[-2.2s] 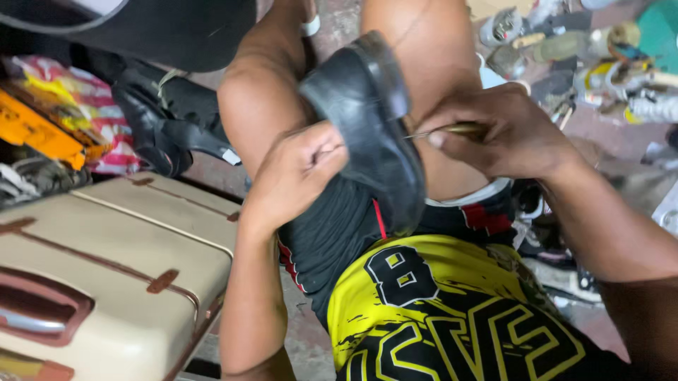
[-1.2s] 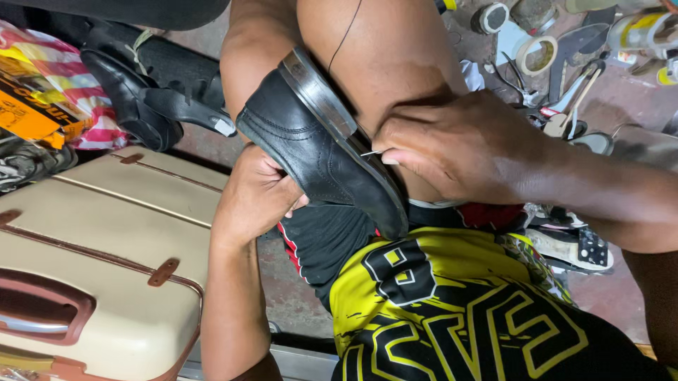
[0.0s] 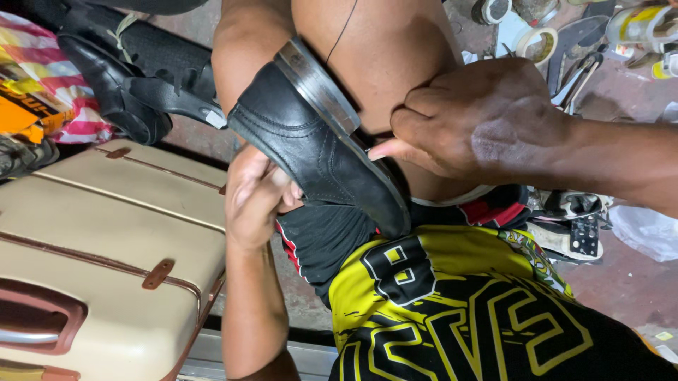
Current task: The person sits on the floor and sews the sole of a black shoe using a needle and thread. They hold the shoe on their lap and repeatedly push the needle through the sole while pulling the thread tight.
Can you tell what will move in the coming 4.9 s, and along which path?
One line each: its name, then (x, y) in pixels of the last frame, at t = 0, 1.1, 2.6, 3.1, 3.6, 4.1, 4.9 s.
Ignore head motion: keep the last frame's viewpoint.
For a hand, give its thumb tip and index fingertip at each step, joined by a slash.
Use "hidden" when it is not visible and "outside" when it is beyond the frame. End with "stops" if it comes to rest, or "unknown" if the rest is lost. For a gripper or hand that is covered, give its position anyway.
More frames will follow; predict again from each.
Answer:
black leather shoe: (316, 146) (328, 124) (334, 146) (341, 142) (318, 143) (313, 146) (321, 147)
sewing awl with wooden handle: (370, 151) hidden hidden (395, 159) (433, 150) (400, 159) (426, 170)
black sewing thread: (341, 34) (374, 34) (392, 95) (390, 139) (385, 127) (369, 137) (384, 134)
left hand: (296, 162)/(305, 157) (337, 173)/(332, 167) (390, 196)/(314, 117) (388, 182)/(309, 100) (282, 163)/(285, 157) (238, 179)/(224, 213) (322, 171)/(324, 176)
right hand: (385, 160)/(429, 130) (394, 194)/(378, 148) (508, 22)/(510, 7) (426, 154)/(403, 103) (419, 175)/(399, 115) (353, 195)/(352, 129) (407, 204)/(395, 110)

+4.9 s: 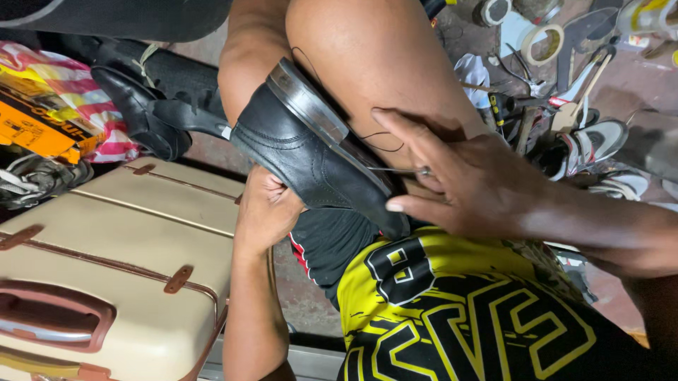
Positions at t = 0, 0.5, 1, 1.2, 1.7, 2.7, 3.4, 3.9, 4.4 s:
black leather shoe: (316, 153) (312, 154) (314, 156) (318, 154) (318, 156) (329, 163) (303, 178) (311, 209) (307, 223)
sewing awl with wooden handle: (415, 170) (357, 130) (398, 140) (418, 136) (367, 157) (409, 97) hidden hidden (341, 267)
black sewing thread: (371, 138) (340, 123) (363, 147) (371, 141) (357, 161) (386, 170) (465, 99) (438, 52) (438, 52)
left hand: (317, 176)/(319, 181) (297, 179)/(290, 199) (299, 179)/(286, 195) (307, 182)/(313, 175) (312, 186)/(316, 183) (317, 191)/(306, 206) (272, 219)/(259, 166) (282, 251)/(266, 189) (300, 249)/(283, 189)
right hand: (399, 204)/(383, 114) (362, 159)/(349, 131) (389, 157)/(385, 151) (419, 155)/(411, 147) (379, 178)/(374, 150) (375, 123)/(393, 137) (640, 48)/(628, 51) (390, 271)/(351, 273) (392, 269)/(356, 266)

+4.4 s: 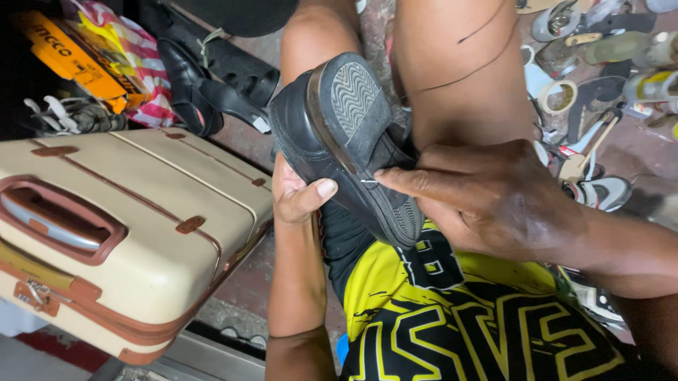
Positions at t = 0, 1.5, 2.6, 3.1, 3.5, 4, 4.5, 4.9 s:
black leather shoe: (344, 148) (365, 99) (363, 89) (368, 96) (370, 94) (374, 83) (372, 93) (369, 91)
sewing awl with wooden handle: (373, 181) (405, 100) (413, 96) (435, 85) (421, 86) (412, 90) (454, 86) (440, 81)
black sewing thread: (482, 64) (482, 64) (482, 64) (456, 34) (456, 37) (455, 32) (460, 31) (452, 30)
left hand: (327, 185)/(323, 127) (367, 142)/(368, 114) (237, 121)/(228, 118) (323, 117)/(317, 126) (331, 103)/(342, 112) (246, 97)/(252, 94) (336, 119)/(330, 127) (310, 91)/(317, 109)
right hand: (418, 194)/(389, 176) (453, 120)/(414, 91) (423, 101)/(413, 92) (429, 96)/(418, 85) (430, 92)/(420, 82) (429, 92)/(419, 86) (428, 93)/(418, 87) (427, 89)/(418, 80)

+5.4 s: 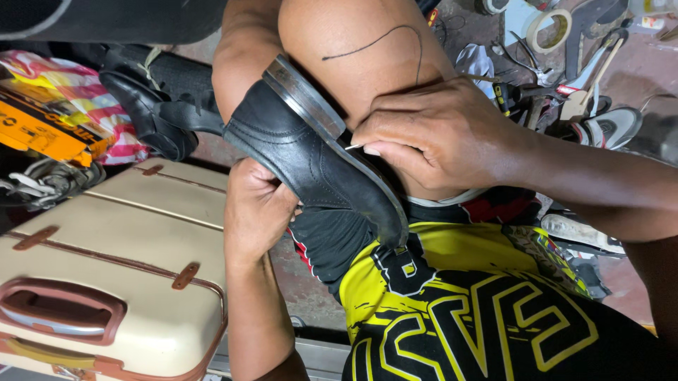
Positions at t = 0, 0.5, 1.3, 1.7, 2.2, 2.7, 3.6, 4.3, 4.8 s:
black leather shoe: (316, 153) (321, 154) (307, 151) (302, 128) (302, 164) (296, 153) (311, 161) stops
sewing awl with wooden handle: (358, 147) (355, 148) (427, 105) (422, 125) (328, 190) (403, 182) (466, 79) (344, 164) (372, 150)
black sewing thread: (400, 28) (402, 23) (390, 116) (366, 107) (383, 112) (340, 108) (347, 167) (340, 106) (381, 112)
left hand: (309, 166)/(311, 177) (311, 173)/(313, 184) (259, 175)/(253, 175) (365, 148)/(361, 141) (240, 216)/(226, 191) (349, 204)/(321, 146) (367, 200)/(281, 125) (350, 219)/(243, 152) (349, 211)/(247, 143)
right hand: (373, 154)/(361, 139) (384, 151)/(368, 129) (425, 130)/(483, 104) (400, 161)/(431, 125) (343, 186)/(324, 166) (399, 209)/(399, 210) (416, 93)/(422, 70) (356, 142)/(356, 134) (449, 56)/(429, 22)

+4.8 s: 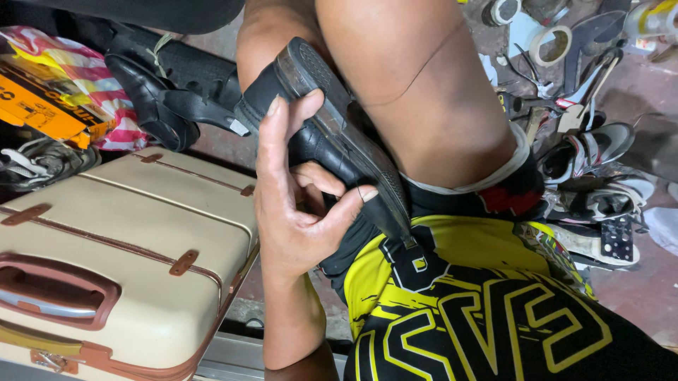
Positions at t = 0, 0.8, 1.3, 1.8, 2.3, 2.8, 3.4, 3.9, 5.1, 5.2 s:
black leather shoe: (328, 143) (326, 138) (319, 131) (327, 131) (327, 144) (329, 142) (330, 146) (330, 148) (314, 153) (320, 156)
sewing awl with wooden handle: (394, 125) (441, 103) (395, 133) (400, 134) (451, 130) (372, 119) (445, 123) (470, 29) (558, 73) (585, 74)
black sewing thread: (397, 97) (383, 101) (413, 83) (417, 81) (393, 99) (420, 68) (425, 84) (409, 70) (400, 96) (413, 98)
left hand: (366, 190)/(272, 109) (280, 154)/(283, 145) (259, 178)/(249, 201) (302, 155)/(297, 139) (308, 162)/(313, 176) (313, 156)/(306, 140) (334, 163)/(336, 157) (331, 158)/(322, 139) (297, 178)/(299, 148) (290, 188)/(289, 144)
right hand: (473, 36)/(456, 0) (438, 133)/(410, 82) (358, 179)/(357, 107) (362, 176)/(364, 100) (426, 163)/(411, 64) (388, 123)/(400, 109) (431, 140)/(430, 130) (461, 57)/(465, 92) (596, 23)/(521, 62) (618, 24)/(538, 53)

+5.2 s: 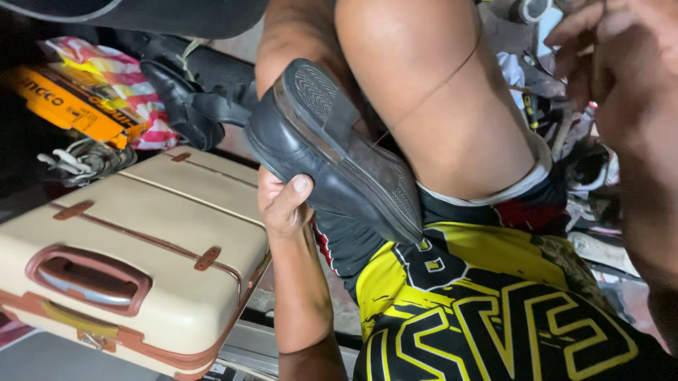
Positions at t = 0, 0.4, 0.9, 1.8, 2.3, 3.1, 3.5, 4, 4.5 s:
black leather shoe: (331, 150) (332, 162) (328, 156) (348, 131) (353, 118) (370, 117) (369, 111) (374, 111) (365, 121)
sewing awl with wooden handle: (602, 69) (477, 124) (347, 182) (436, 99) (400, 98) (451, 88) (464, 84) (465, 89) (411, 107)
black sewing thread: (429, 93) (456, 56) (456, 56) (456, 56) (456, 56) (456, 56) (456, 56) (454, 48) (441, 51)
left hand: (300, 181)/(300, 138) (297, 198)/(297, 144) (302, 193)/(298, 133) (355, 162)/(349, 137) (358, 159)/(352, 119) (351, 140)/(354, 123) (215, 137)/(200, 127) (262, 158)/(281, 165) (348, 133)/(344, 159)
right hand: (637, 17)/(554, 47) (402, 195)/(373, 186) (396, 188)/(361, 174) (420, 111)/(398, 104) (415, 102)/(404, 93) (421, 105)/(420, 97) (437, 102)/(420, 96) (437, 103)/(426, 95) (427, 113)/(415, 100)

